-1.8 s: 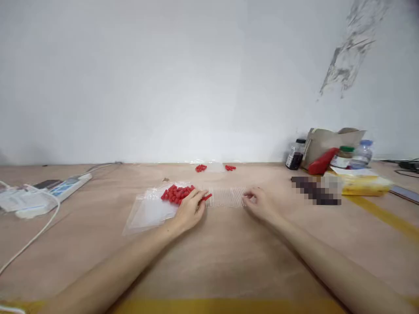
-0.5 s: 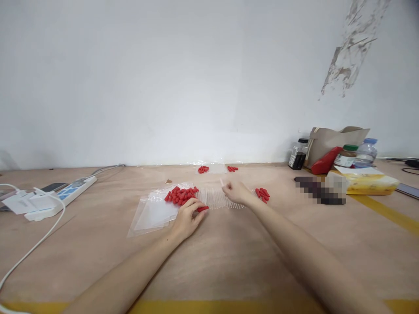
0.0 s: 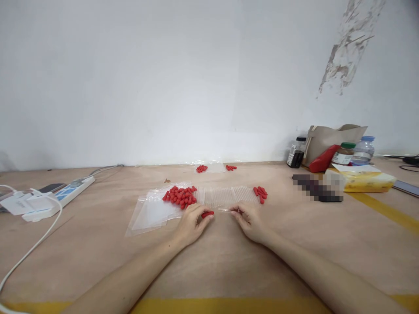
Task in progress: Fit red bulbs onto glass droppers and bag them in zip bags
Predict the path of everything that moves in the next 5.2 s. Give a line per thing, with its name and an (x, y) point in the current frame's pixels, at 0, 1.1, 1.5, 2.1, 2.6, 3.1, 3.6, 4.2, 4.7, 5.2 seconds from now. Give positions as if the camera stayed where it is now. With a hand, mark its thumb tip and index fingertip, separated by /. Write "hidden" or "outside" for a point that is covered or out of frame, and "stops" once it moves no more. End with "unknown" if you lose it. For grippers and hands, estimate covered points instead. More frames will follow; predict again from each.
red rubber bulb: (208, 214) (211, 217) (208, 211) (210, 215) (211, 215) (208, 217) (208, 214) (250, 183) (252, 186) (252, 186)
glass dropper tube: (226, 210) (224, 217) (220, 210) (222, 214) (223, 213) (222, 216) (222, 214) (256, 194) (256, 197) (256, 197)
left hand: (212, 216)/(213, 214) (214, 219)/(216, 219) (212, 213)/(214, 213) (213, 216)/(214, 218) (214, 218)/(216, 214) (212, 219)/(213, 219) (213, 218)/(213, 218) (203, 213)/(206, 210) (205, 214)/(207, 214) (199, 204)/(198, 202)
right hand: (233, 212)/(229, 213) (227, 217)/(222, 218) (224, 212)/(218, 212) (225, 214)/(220, 216) (225, 215)/(219, 217) (228, 217)/(225, 220) (227, 214)/(227, 218) (255, 191)/(258, 199) (254, 190)/(260, 198) (261, 187)/(263, 189)

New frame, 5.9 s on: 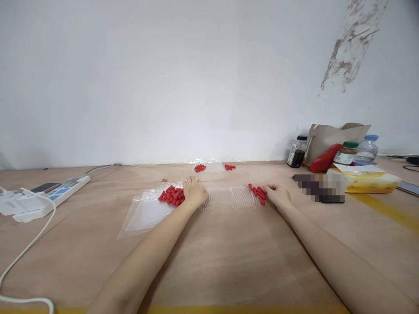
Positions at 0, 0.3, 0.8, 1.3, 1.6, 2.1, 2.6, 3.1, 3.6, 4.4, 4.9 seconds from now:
red rubber bulb: hidden hidden (253, 187) (227, 208) (225, 212) (226, 216) (227, 220) (232, 211) (237, 184) (245, 184) (244, 185)
glass dropper tube: hidden (201, 195) (206, 199) (211, 212) (212, 213) (213, 217) (215, 219) (217, 213) (233, 199) (248, 195) (248, 198)
left hand: (205, 189)/(200, 186) (204, 190)/(201, 188) (207, 196)/(206, 198) (206, 216)/(213, 211) (207, 217)/(214, 213) (208, 221)/(218, 217) (212, 224)/(220, 221) (210, 218)/(215, 213) (214, 221)/(216, 213) (202, 209)/(197, 209) (200, 188)/(193, 189)
right hand: (264, 186)/(263, 189) (264, 186)/(263, 190) (252, 183)/(249, 182) (224, 213)/(223, 210) (224, 215)/(218, 213) (223, 219)/(219, 220) (224, 223)/(219, 223) (226, 215)/(224, 213) (229, 194)/(229, 190) (247, 186)/(252, 187) (264, 187)/(265, 190)

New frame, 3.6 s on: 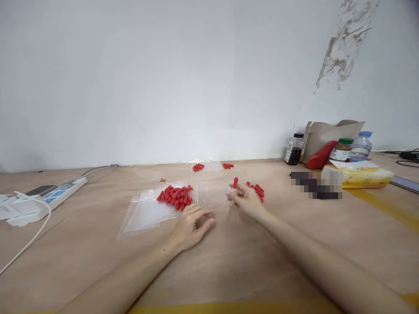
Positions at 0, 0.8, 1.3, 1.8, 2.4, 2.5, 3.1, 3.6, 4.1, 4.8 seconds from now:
glass dropper tube: (232, 198) (247, 194) stops
red rubber bulb: hidden hidden hidden hidden (259, 185) (260, 185) (257, 172) (228, 206) (227, 211) (229, 214)
glass dropper tube: hidden hidden hidden hidden (197, 197) (198, 197) (207, 200) (211, 214) (212, 212) (215, 215)
left hand: (213, 220)/(216, 212) (201, 208)/(196, 208) (199, 188)/(192, 188) (200, 189)/(192, 188) (199, 191)/(193, 191) (199, 193)/(194, 192) (204, 202)/(205, 205) (206, 216)/(210, 217) (207, 214)/(211, 214) (204, 218)/(215, 215)
right hand: (228, 193)/(228, 189) (246, 184)/(250, 185) (262, 185)/(263, 188) unknown

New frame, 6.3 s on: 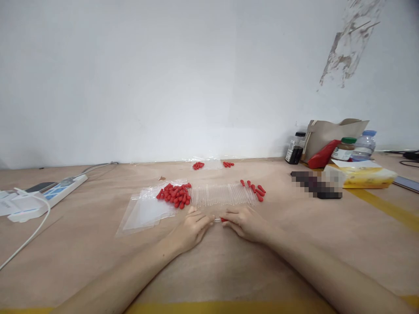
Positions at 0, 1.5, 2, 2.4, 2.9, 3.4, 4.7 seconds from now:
red rubber bulb: (225, 220) (245, 182) stops
glass dropper tube: (213, 220) (249, 194) (249, 194) (249, 194) hidden hidden hidden
red rubber bulb: hidden hidden hidden hidden (225, 197) (222, 213) (224, 220)
glass dropper tube: hidden hidden (206, 193) (208, 189) (204, 211) (209, 213) (211, 220)
left hand: (211, 223)/(217, 220) (197, 207)/(196, 211) (208, 188)/(203, 189) (209, 182)/(206, 189) (202, 215)/(207, 213) (208, 217)/(211, 216) (212, 223)/(217, 223)
right hand: (226, 223)/(218, 221) (257, 183)/(258, 185) (255, 185)/(258, 190) unknown

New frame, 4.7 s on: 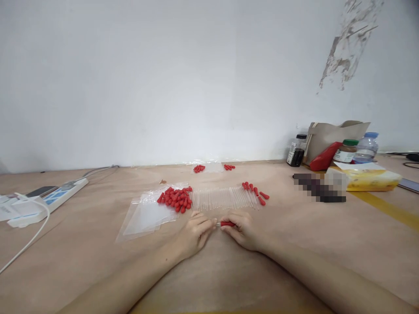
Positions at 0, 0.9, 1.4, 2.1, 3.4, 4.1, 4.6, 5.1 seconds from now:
red rubber bulb: (227, 224) (235, 215) (258, 179) (241, 181) (240, 185) stops
glass dropper tube: (213, 224) (219, 219) (261, 202) (245, 193) (245, 197) stops
red rubber bulb: (264, 195) (264, 195) hidden hidden (265, 194) (239, 201) (233, 212) (230, 217)
glass dropper tube: hidden hidden hidden hidden (202, 200) (212, 225) (213, 219) (215, 219)
left hand: (214, 227)/(219, 227) (207, 224)/(209, 226) (210, 233)/(215, 236) (210, 235)/(202, 239) (201, 198)/(196, 195) (205, 223)/(204, 227) (212, 220)/(212, 224) (215, 220)/(215, 225)
right hand: (224, 227)/(220, 228) (231, 217)/(229, 217) (252, 182)/(254, 181) (240, 183)/(241, 181) (260, 194)/(264, 196) (236, 201)/(234, 202) (232, 216)/(228, 215) (229, 221)/(225, 219)

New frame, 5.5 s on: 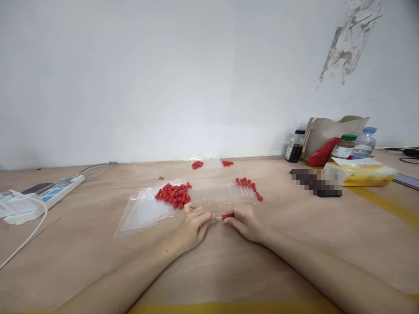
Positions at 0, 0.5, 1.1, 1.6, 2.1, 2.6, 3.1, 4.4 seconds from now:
red rubber bulb: (227, 216) (228, 218) (231, 218) (233, 203) (250, 168) (244, 173) (245, 180) (245, 180)
glass dropper tube: (213, 218) (214, 218) (216, 219) (220, 210) (250, 187) (247, 190) (249, 193) hidden
red rubber bulb: (259, 196) (259, 196) (259, 196) (259, 196) (259, 196) (259, 196) (259, 196) (242, 203)
left hand: (212, 218)/(213, 226) (216, 218)/(213, 225) (212, 220)/(213, 221) (215, 220)/(216, 217) (214, 224)/(218, 221) (215, 224)/(218, 224) (215, 224)/(217, 224) (197, 182)/(191, 177)
right hand: (226, 219)/(224, 220) (225, 220)/(223, 219) (227, 220)/(226, 221) (227, 207)/(228, 201) (247, 173)/(248, 170) (241, 177)/(243, 173) (258, 193)/(267, 197) (242, 199)/(245, 208)

